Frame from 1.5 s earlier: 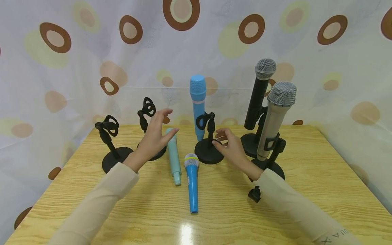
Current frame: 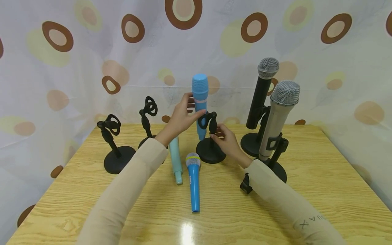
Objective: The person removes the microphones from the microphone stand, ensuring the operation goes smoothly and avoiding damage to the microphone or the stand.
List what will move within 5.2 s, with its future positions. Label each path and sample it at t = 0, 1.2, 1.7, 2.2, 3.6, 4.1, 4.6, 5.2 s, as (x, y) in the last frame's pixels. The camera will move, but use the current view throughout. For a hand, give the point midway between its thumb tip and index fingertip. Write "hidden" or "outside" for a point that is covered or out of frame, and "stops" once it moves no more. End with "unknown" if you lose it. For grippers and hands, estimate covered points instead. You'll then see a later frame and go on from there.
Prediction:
light blue microphone with pink band: (201, 106) (199, 105) (198, 104) (197, 99) (191, 82) (184, 69) (176, 80) (172, 102)
left hand: (205, 103) (206, 101) (204, 98) (203, 92) (197, 76) (189, 63) (183, 74) (181, 95)

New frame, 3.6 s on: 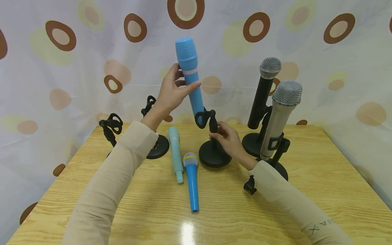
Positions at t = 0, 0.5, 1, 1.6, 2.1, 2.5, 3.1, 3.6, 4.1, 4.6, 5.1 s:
light blue microphone with pink band: (193, 82) (186, 69) (178, 80) (174, 101) (172, 120) (167, 134) (158, 148) (149, 157) (146, 165) stops
left hand: (199, 75) (191, 63) (185, 74) (183, 95) (183, 113) (180, 128) (172, 141) (166, 151) (163, 160) (161, 162) (162, 165)

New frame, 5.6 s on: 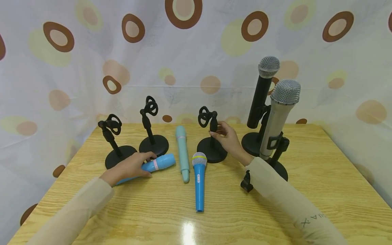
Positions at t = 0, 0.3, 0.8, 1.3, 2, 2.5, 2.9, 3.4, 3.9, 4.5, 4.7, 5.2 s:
light blue microphone with pink band: (145, 168) (144, 168) (133, 171) stops
left hand: (161, 165) (162, 164) (164, 157) (173, 149) (193, 142) (212, 139) (226, 134) (243, 130) (258, 122) (273, 120) (275, 120) (279, 122)
right hand: (216, 129) (217, 127) (221, 124) (223, 126) (228, 141) (235, 154) (247, 161) (272, 158) (295, 142) (285, 143) (281, 146) (280, 147)

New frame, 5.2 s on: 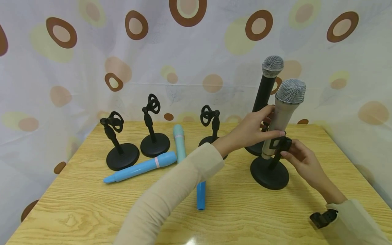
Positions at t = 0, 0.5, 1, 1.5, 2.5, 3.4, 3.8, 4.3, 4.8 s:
silver microphone: (281, 119) (278, 119) (276, 112) (274, 109) (268, 109) (262, 106) (259, 106) (257, 104) (255, 103)
left hand: (283, 122) (281, 122) (280, 115) (278, 111) (272, 110) (266, 108) (263, 107) (261, 104) (259, 103)
right hand: (283, 147) (282, 147) (285, 143) (285, 141) (281, 142) (280, 141) (278, 141) stops

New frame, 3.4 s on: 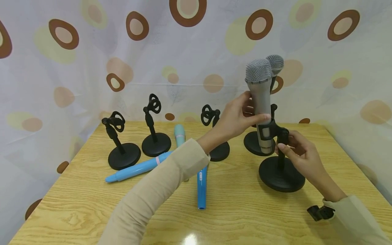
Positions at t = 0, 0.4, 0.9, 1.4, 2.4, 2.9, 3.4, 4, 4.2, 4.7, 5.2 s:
silver microphone: (262, 105) (259, 105) (257, 103) (255, 102) (252, 98) (253, 97) (253, 95) (252, 90) (251, 88) (230, 78) (233, 102)
black microphone stand with wide clip: (281, 157) (281, 157) (280, 158) (279, 160) (279, 162) (282, 163) (282, 163) (282, 162) (283, 162) (291, 162) (289, 154)
left hand: (266, 107) (262, 106) (260, 103) (259, 102) (255, 97) (258, 97) (257, 95) (257, 91) (256, 90) (237, 78) (240, 101)
right hand: (280, 140) (278, 140) (277, 141) (276, 143) (274, 145) (277, 145) (277, 145) (277, 145) (278, 145) (286, 147) (290, 142)

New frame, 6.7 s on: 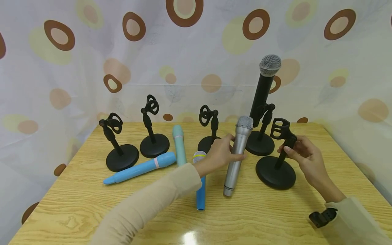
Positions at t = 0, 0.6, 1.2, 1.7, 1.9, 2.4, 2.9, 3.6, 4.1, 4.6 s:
silver microphone: (237, 155) (236, 164) (234, 169) (233, 169) stops
left hand: (244, 148) (244, 156) (244, 162) (241, 164) (241, 164) (240, 164) (243, 156) (254, 125) (255, 110) (258, 99)

